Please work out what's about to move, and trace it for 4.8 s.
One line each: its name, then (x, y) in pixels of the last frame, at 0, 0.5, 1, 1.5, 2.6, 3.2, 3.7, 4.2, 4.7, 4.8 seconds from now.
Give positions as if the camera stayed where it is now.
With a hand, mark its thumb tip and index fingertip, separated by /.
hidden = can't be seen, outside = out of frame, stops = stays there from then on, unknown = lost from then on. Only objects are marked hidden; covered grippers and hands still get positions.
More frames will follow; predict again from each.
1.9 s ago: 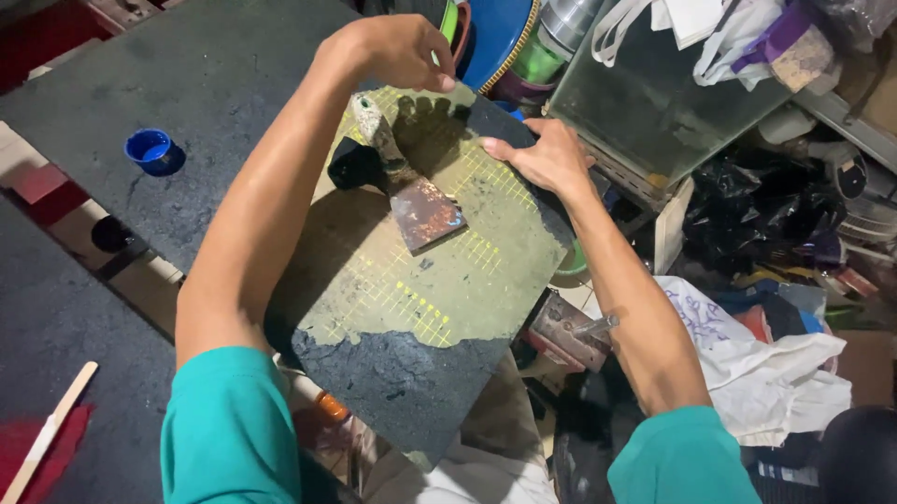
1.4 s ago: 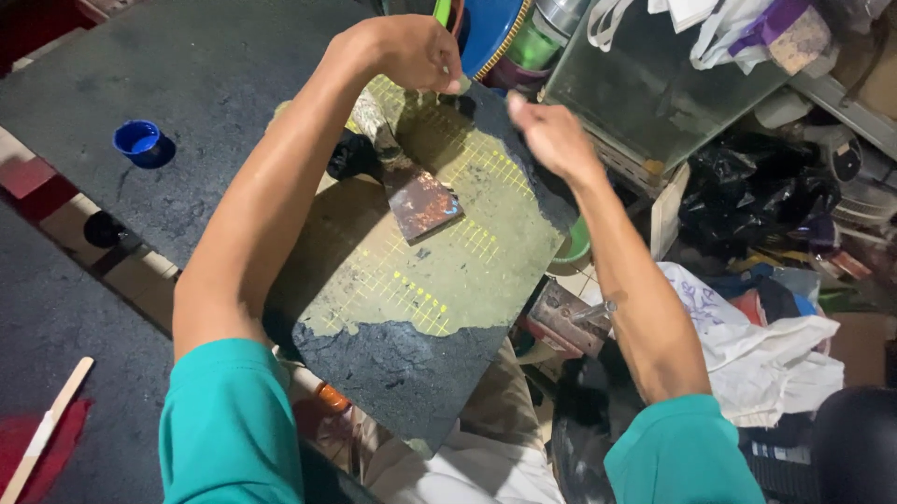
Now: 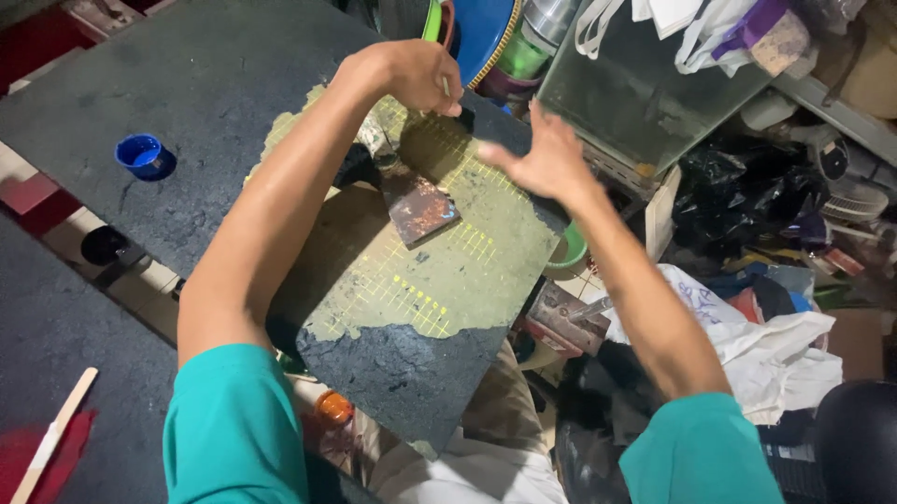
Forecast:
flat black patch: (496, 123) (500, 127) (501, 127) (504, 133) (509, 135) (504, 132) (513, 142) (509, 139) (516, 145) (517, 146)
right hand: (473, 148)/(532, 96) (491, 149)/(533, 123) (502, 142)/(533, 125) (498, 158)/(540, 128) (502, 162)/(543, 126) (534, 155)/(534, 173) (518, 182)/(557, 135) (536, 163)/(560, 133) (527, 186)/(571, 143) (529, 185)/(574, 143)

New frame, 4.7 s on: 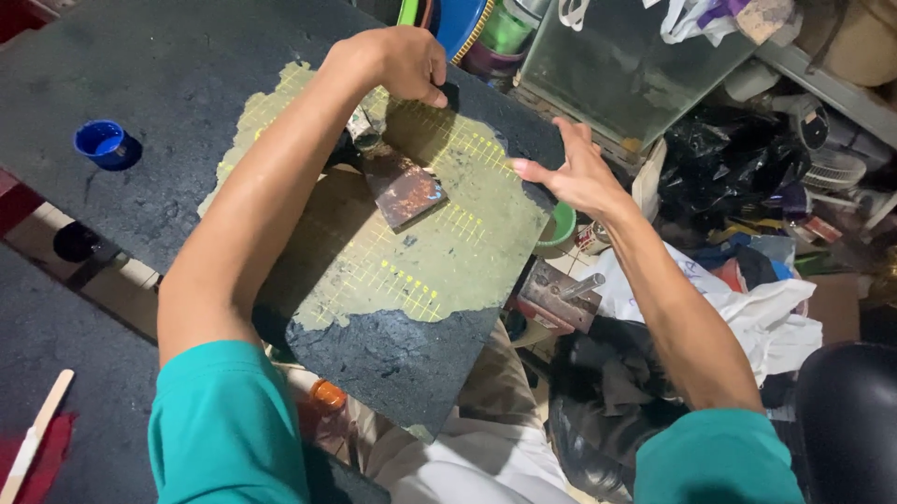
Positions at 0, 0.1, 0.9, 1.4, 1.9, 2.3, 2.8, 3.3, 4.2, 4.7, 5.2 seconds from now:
rusty scraper with paint-spattered white handle: (373, 150) (373, 150) (373, 150) (373, 150) (373, 150) (373, 150) (373, 150) (373, 150) (375, 170) (353, 166) (350, 141)
flat black patch: (502, 122) (502, 123) (506, 128) (536, 141) (535, 144) (539, 142) (535, 137) (528, 139) (522, 127) (518, 127) (510, 119)
left hand: (443, 99)/(443, 75) (443, 98)/(443, 73) (444, 100)/(446, 73) (493, 171)/(503, 157) (513, 130)/(515, 140) (513, 131)/(519, 149) (511, 132)/(514, 131) (515, 120)/(534, 120) (397, 210)/(416, 178) (329, 197)/(356, 183) (467, 139)/(484, 85)
right hand: (514, 163)/(557, 118) (516, 163)/(561, 117) (521, 166)/(562, 119) (513, 163)/(573, 113) (519, 160)/(559, 110) (525, 157)/(562, 106) (495, 164)/(541, 107) (500, 156)/(541, 107) (509, 145)/(537, 108) (493, 146)/(536, 110) (504, 133)/(530, 120)

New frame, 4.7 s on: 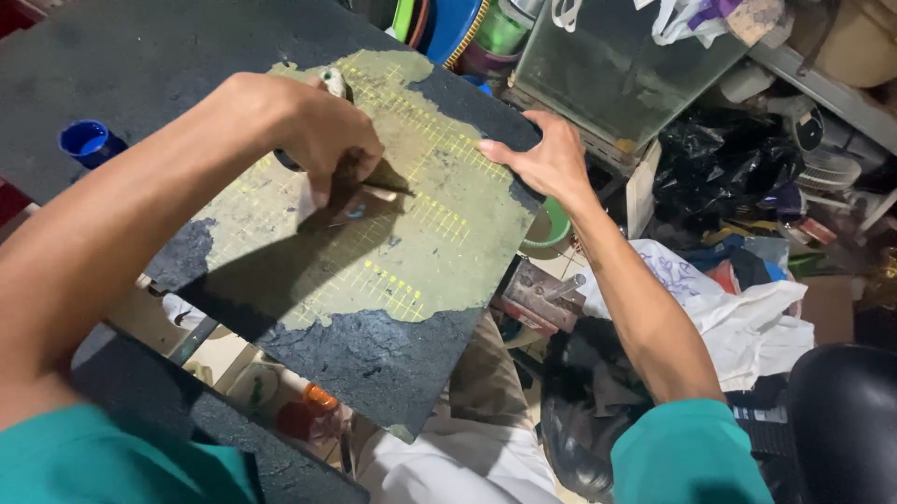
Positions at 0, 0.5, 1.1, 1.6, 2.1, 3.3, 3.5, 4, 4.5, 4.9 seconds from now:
rusty scraper with paint-spattered white handle: (336, 165) (332, 143) stops
flat black patch: (506, 127) (498, 119) (518, 132) (521, 132) (524, 138) (527, 138) (532, 141) (534, 142) (541, 148) (542, 149)
small wooden stick: (376, 192) (377, 211) stops
left hand: (314, 196)/(343, 182) (453, 139)/(471, 85) (483, 149)/(517, 110) (490, 145)/(523, 114) (499, 141)/(522, 115) (516, 158)/(517, 128) (523, 156)/(531, 112) (529, 167)/(530, 109) stops
right hand: (480, 146)/(525, 110) (492, 134)/(519, 120) (490, 152)/(528, 107) (499, 145)/(529, 107) (494, 167)/(533, 107) (484, 172)/(548, 102) (500, 164)/(551, 128) (511, 170)/(551, 131) (500, 166)/(596, 142) (509, 179)/(579, 138)

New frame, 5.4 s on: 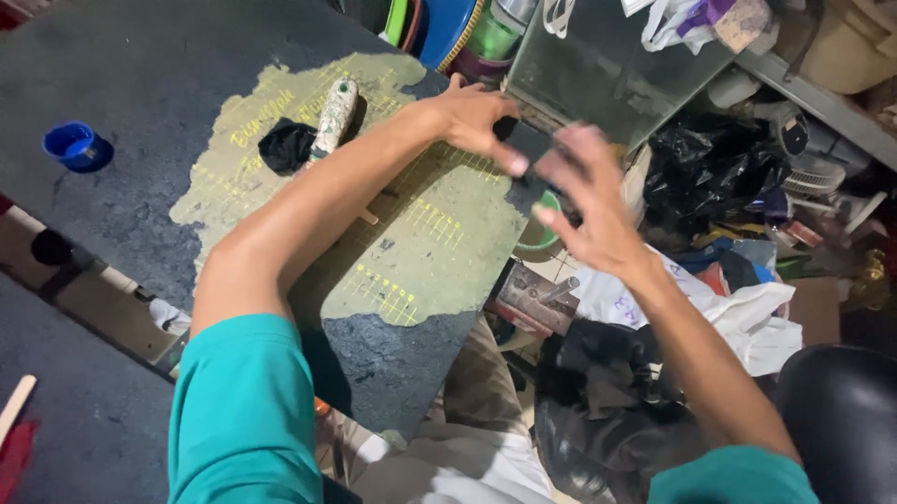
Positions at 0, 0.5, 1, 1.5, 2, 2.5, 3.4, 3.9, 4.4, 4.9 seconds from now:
left hand: (528, 170)/(522, 110) (531, 137)/(517, 119) (529, 143)/(514, 126) (533, 141)/(514, 124) (534, 142)/(517, 115) (531, 140)/(517, 122) stops
right hand: (540, 212)/(534, 162) (523, 218)/(496, 195) (531, 211)/(506, 200) (527, 220)/(500, 203) (558, 216)/(527, 171) (532, 207)/(506, 197) (535, 205)/(507, 201) (557, 221)/(517, 175) (542, 205)/(512, 202) (534, 209)/(501, 197)

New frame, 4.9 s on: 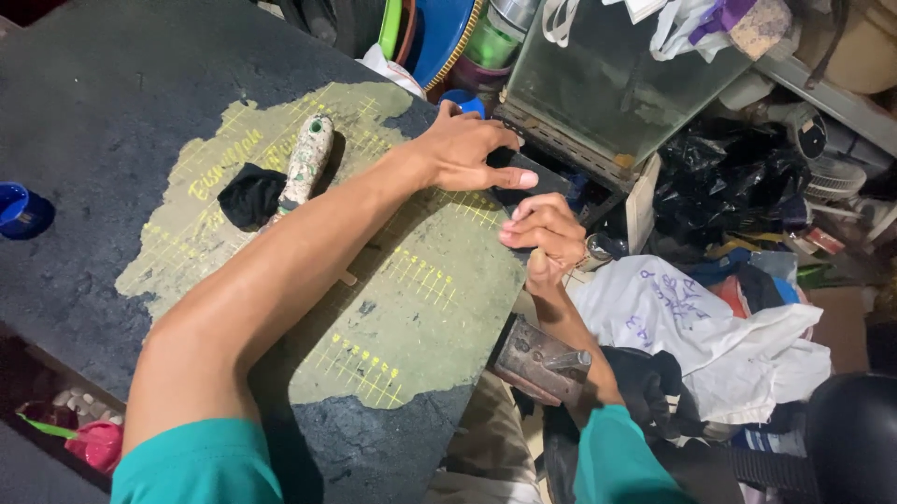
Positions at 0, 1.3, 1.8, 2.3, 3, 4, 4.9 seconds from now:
flat black patch: (540, 183) (537, 186) (539, 187) (536, 177) (513, 183) (524, 188) (524, 188)
left hand: (533, 181)/(513, 154) (535, 181)/(513, 157) (535, 183)/(512, 157) (534, 177)/(517, 148) (533, 153)/(519, 151) (520, 110)/(527, 102) (522, 125)/(529, 130)
right hand: (536, 259)/(499, 240) (550, 252)/(516, 254) (559, 256)/(508, 256) (569, 243)/(531, 235) (538, 209)/(535, 181) (525, 244)/(603, 164) (513, 241)/(584, 190)

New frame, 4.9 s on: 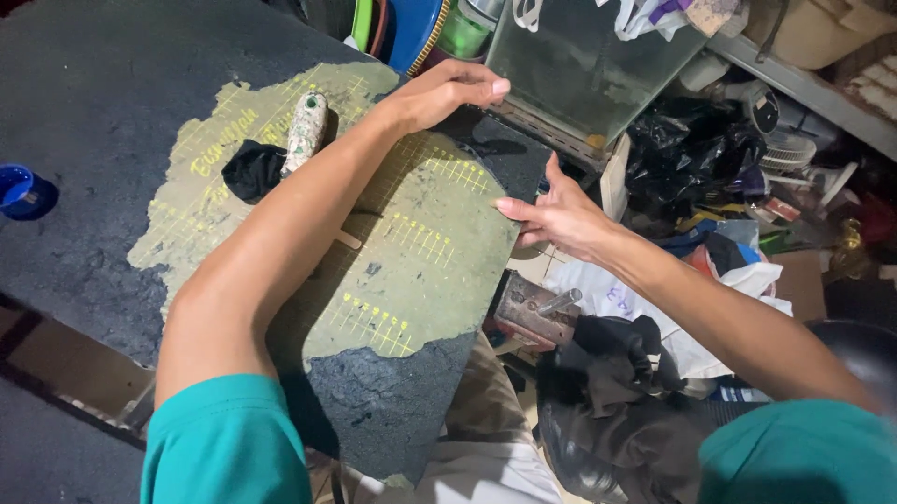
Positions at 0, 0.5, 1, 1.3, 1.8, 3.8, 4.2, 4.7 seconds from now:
right hand: (499, 205)/(561, 157) (523, 192)/(559, 157) (502, 205)/(554, 170) (517, 192)/(556, 162) (499, 204)/(558, 147) (482, 190)/(515, 127) (487, 183)/(507, 133) (486, 168)/(510, 124)

